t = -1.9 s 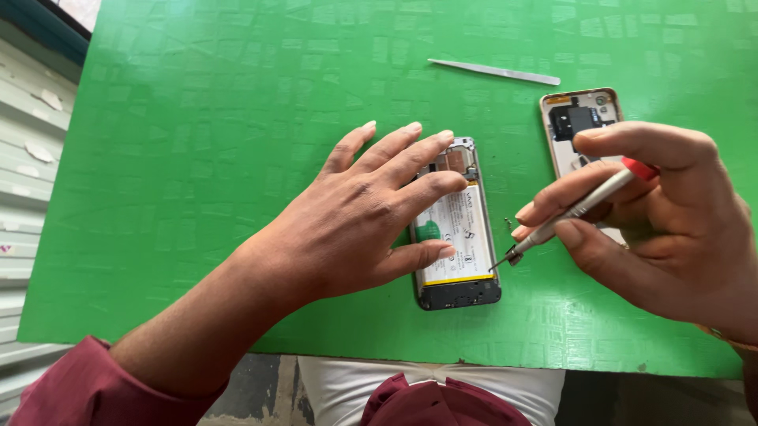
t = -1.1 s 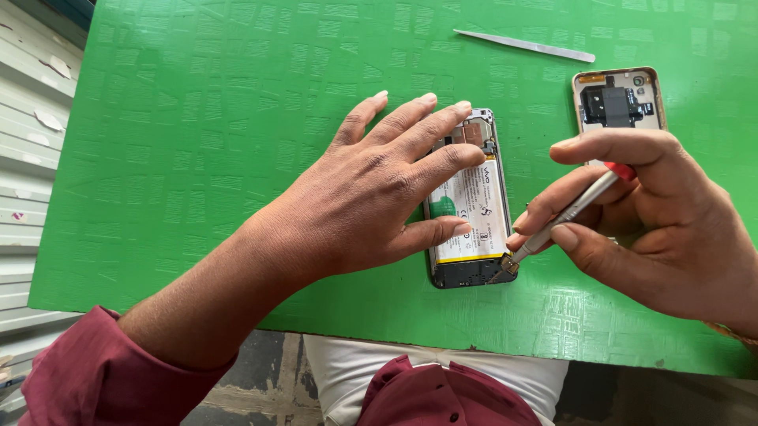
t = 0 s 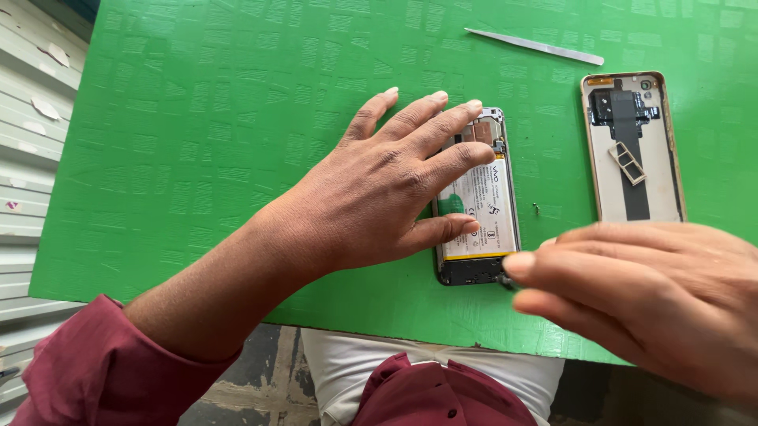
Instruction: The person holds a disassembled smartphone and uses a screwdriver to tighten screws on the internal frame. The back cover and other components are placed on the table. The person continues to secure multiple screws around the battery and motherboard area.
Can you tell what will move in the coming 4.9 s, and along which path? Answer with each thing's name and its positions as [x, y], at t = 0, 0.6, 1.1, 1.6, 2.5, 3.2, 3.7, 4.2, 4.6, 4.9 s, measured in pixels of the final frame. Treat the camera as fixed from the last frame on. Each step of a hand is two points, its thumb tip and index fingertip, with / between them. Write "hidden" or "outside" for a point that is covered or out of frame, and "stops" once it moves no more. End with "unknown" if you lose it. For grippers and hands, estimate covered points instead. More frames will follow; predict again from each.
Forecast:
silver screwdriver with red cap: [576, 244] [567, 255] [559, 265] [593, 238] [648, 196] [659, 147] [667, 166] [660, 172] [653, 181] [626, 200]
left hand: [475, 231]/[488, 150] [476, 234]/[487, 148] [475, 236]/[487, 152] [476, 235]/[489, 154] [471, 234]/[485, 154] [504, 311]/[538, 196] [508, 293]/[514, 167] [508, 291]/[518, 177] [506, 286]/[516, 178] [487, 264]/[510, 174]
right hand: [530, 305]/[518, 244] [539, 312]/[495, 271] [528, 286]/[520, 223] [513, 326]/[463, 248] [634, 213]/[655, 116] [646, 141]/[682, 60] [647, 165]/[693, 73] [647, 170]/[699, 87] [648, 180]/[690, 100] [623, 203]/[652, 117]

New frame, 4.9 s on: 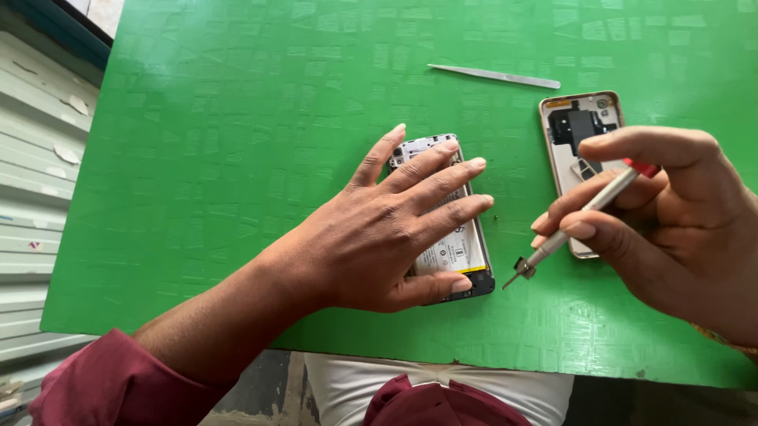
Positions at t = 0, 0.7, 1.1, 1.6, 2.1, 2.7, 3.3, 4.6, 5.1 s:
opened smartphone with exposed battery: [442, 220] [439, 217] [441, 225] [447, 226] [470, 269] [469, 268] [470, 268] [467, 274] [466, 276]
silver screwdriver with red cap: [580, 220] [536, 225] [554, 211] [555, 195] [541, 180] [532, 182] [537, 183] [499, 208] [498, 228]
left hand: [462, 286]/[478, 201] [446, 281]/[478, 196] [411, 212]/[449, 131] [420, 218]/[415, 134] [458, 278]/[444, 173] [458, 277]/[444, 172] [460, 278]/[444, 171] [459, 287]/[447, 171] [455, 290]/[443, 178]
right hand: [579, 222]/[593, 145] [538, 224]/[550, 160] [558, 203]/[577, 137] [564, 201]/[581, 120] [542, 185]/[570, 120] [534, 191]/[558, 125] [534, 194]/[560, 126] [472, 239]/[473, 173] [473, 249]/[458, 195]

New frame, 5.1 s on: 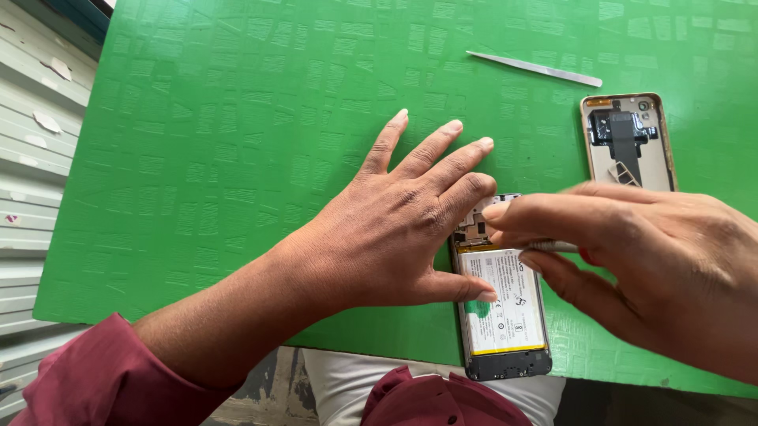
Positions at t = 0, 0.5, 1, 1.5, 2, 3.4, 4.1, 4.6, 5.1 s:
opened smartphone with exposed battery: [500, 288] [507, 293] [502, 293] [503, 300] [506, 309] [477, 256] [480, 220] stops
silver screwdriver with red cap: [557, 246] [545, 233] [540, 229] [541, 237] [528, 244] [646, 215] [629, 213] [602, 235] [593, 233]
left hand: [490, 303]/[480, 179] [494, 308]/[489, 174] [487, 313]/[489, 181] [484, 317]/[484, 185] [488, 314]/[487, 187] [462, 243]/[503, 179] [472, 263]/[498, 188] [476, 262]/[494, 181] [476, 261]/[497, 181]
right hand: [521, 264]/[516, 207] [508, 263]/[521, 194] [524, 247]/[515, 200] [510, 254]/[510, 197] [513, 272]/[512, 209] [627, 224]/[679, 141] [634, 218]/[654, 140] [600, 237]/[613, 166] [591, 240]/[597, 174]

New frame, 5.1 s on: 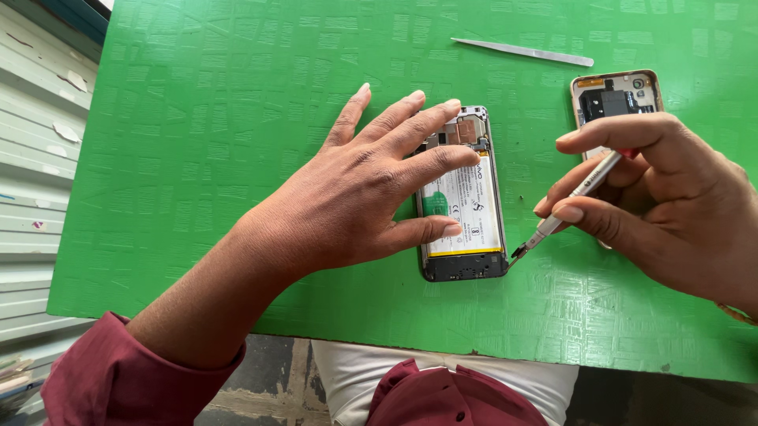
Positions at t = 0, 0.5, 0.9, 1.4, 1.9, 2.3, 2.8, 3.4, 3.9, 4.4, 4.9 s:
opened smartphone with exposed battery: [461, 195] [460, 194] [460, 195] [460, 196] [458, 195] [460, 197] [460, 195] [463, 197] [464, 201] [468, 205] [470, 212]
silver screwdriver with red cap: [573, 202] [576, 203] [578, 276] hidden hidden hidden [562, 253] [579, 171] [645, 140] [641, 170] [627, 166]
left hand: [456, 235]/[474, 156] [455, 235]/[473, 154] [457, 235]/[469, 154] [459, 234]/[473, 154] [458, 236]/[471, 153] [458, 237]/[471, 155] [459, 237]/[474, 154] [459, 238]/[476, 156] [463, 242]/[479, 161] [466, 244]/[476, 162] [473, 240]/[478, 186]
right hand: [572, 210]/[574, 143] [575, 209]/[586, 148] [557, 284]/[532, 250] [517, 293]/[511, 230] [536, 286]/[504, 236] [556, 316]/[506, 263] [520, 269]/[528, 195] [623, 188]/[628, 174] [732, 99]/[694, 79] [631, 180]/[671, 102] [635, 174]/[669, 104]

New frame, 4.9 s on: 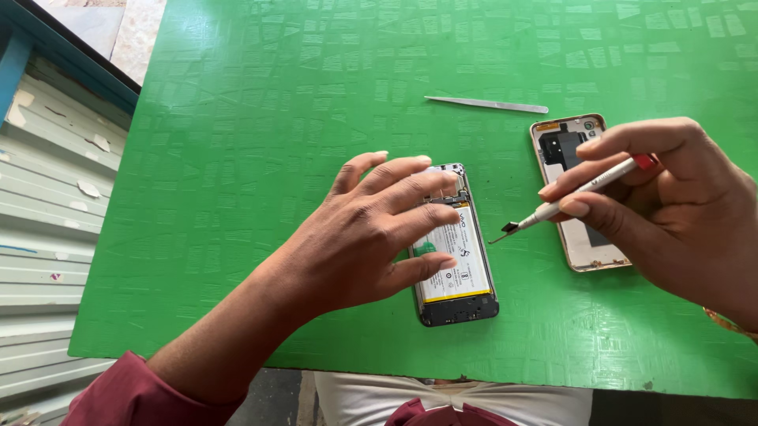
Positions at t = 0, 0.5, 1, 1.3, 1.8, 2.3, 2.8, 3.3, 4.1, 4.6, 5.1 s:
silver screwdriver with red cap: [573, 199] [562, 200] [561, 217] [560, 238] [550, 228] [552, 220] [555, 224] [561, 237] [566, 229] [583, 248] [589, 253]
left hand: [450, 269]/[451, 222] [471, 266]/[473, 241] [462, 259]/[469, 241] [464, 258]/[466, 242] [466, 256]/[464, 240] [459, 255]/[460, 239] [458, 255]/[458, 239] [462, 259]/[460, 243] [466, 259]/[462, 242] [457, 246]/[445, 235] [459, 247]/[433, 246]
right hand: [581, 205]/[596, 147] [574, 198]/[590, 159] [581, 225]/[606, 188] [577, 255]/[575, 260] [577, 234]/[588, 214] [564, 224]/[576, 202] [558, 234]/[564, 196] [559, 252]/[536, 226] [543, 237]/[533, 222] [576, 253]/[559, 252] [590, 238]/[559, 263]

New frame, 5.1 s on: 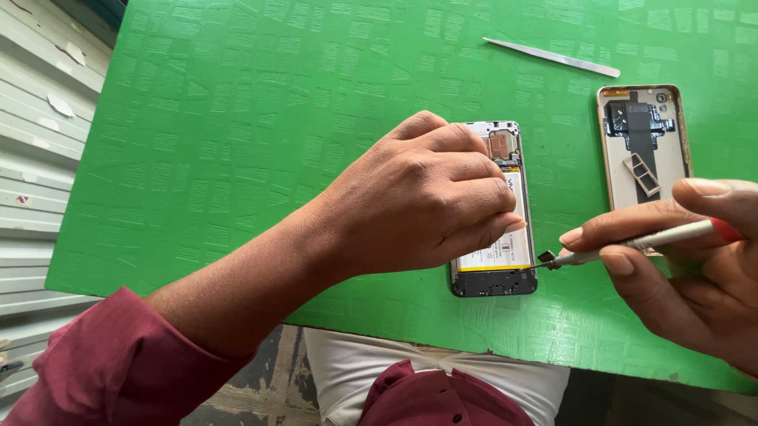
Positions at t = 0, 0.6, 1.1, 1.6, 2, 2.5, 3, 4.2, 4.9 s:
silver screwdriver with red cap: [632, 244] [625, 249] [608, 253] [588, 256] [591, 258] [598, 264] [582, 277] [563, 281] [556, 284]
left hand: [517, 226]/[480, 219] [514, 227]/[477, 220] [514, 226]/[472, 222] [513, 229]/[485, 216] [514, 219]/[487, 207] [504, 205]/[484, 193] [494, 243]/[494, 132] stops
right hand: [641, 229]/[593, 250] [642, 210]/[589, 248] [634, 223]/[588, 244] [551, 281]/[560, 236] [554, 282]/[564, 223] [570, 279]/[595, 219] [565, 291]/[559, 242] [553, 297]/[552, 257] [547, 300]/[543, 257]

